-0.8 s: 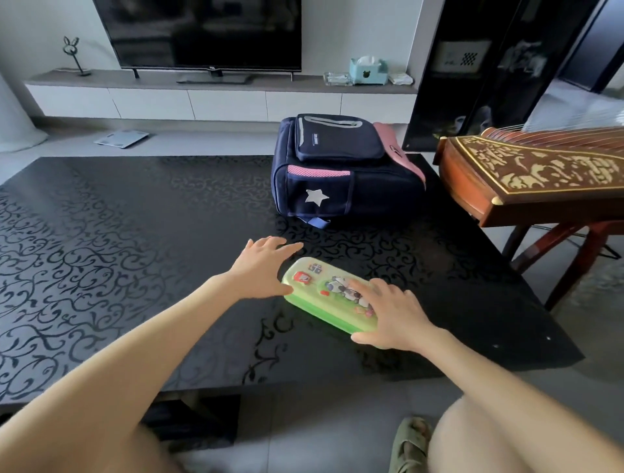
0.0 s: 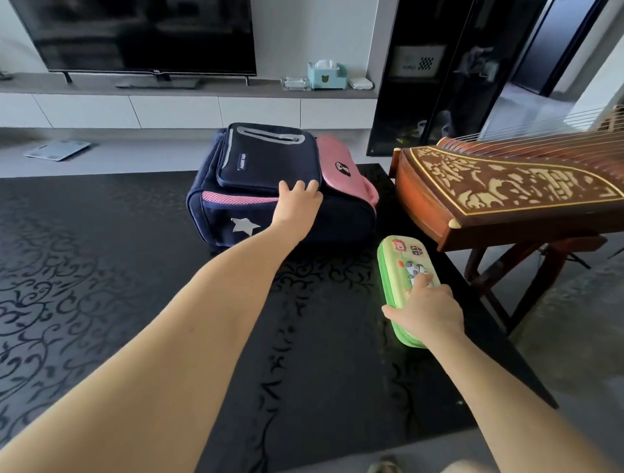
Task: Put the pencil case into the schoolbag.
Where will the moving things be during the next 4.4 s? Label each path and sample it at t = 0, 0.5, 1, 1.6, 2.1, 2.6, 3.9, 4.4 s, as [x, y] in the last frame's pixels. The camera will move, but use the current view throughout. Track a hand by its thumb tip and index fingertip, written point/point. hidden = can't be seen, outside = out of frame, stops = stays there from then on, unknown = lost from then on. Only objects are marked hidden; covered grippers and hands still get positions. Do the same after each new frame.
green cartoon pencil case: [409, 288] [393, 307] [378, 332] [378, 332] [378, 332] [378, 332] [372, 328] [327, 336]
navy and pink schoolbag: [283, 187] [172, 256] [129, 298] [108, 341] [86, 360] [101, 364] [142, 340] [136, 353]
left hand: [300, 218]/[311, 193] [87, 273]/[101, 285] [64, 316]/[82, 299] [14, 357]/[37, 331] [16, 368]/[45, 339] [74, 355]/[71, 340] [125, 311]/[130, 280] [78, 210]/[83, 230]
right hand: [384, 307]/[426, 274] [367, 331]/[412, 288] [273, 325]/[266, 271] [248, 268]/[251, 243] [189, 313]/[187, 301] [159, 307]/[177, 275] [346, 358]/[397, 303] [348, 389]/[363, 284]

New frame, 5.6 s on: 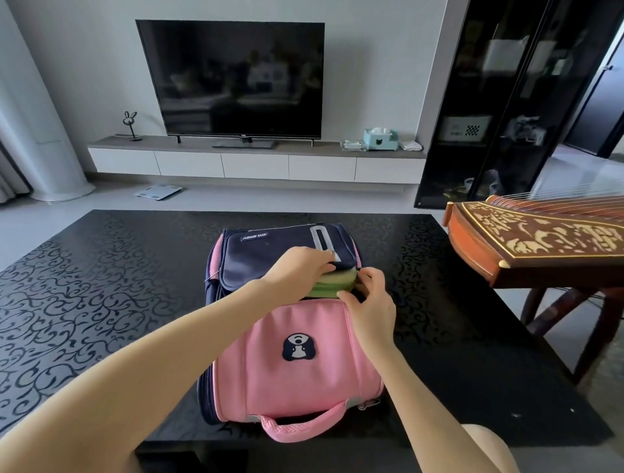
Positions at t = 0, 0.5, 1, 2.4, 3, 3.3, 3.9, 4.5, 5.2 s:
navy and pink schoolbag: [291, 317] [291, 312] [287, 312] [284, 318] [301, 326] [301, 327] [309, 313] [346, 301] [408, 234]
left hand: [331, 261]/[321, 271] [325, 264]/[316, 274] [212, 275]/[226, 251] [224, 302]/[217, 323] [250, 321]/[264, 305] [224, 314]/[257, 299] [245, 314]/[270, 296] [373, 291]/[358, 289] [351, 283]/[345, 247]
right hand: [341, 294]/[355, 274] [333, 276]/[352, 278] [290, 305]/[289, 273] [235, 307]/[241, 319] [276, 326]/[281, 335] [344, 302]/[350, 319] [364, 254]/[374, 254] [386, 341]/[414, 337] [467, 221]/[463, 215]

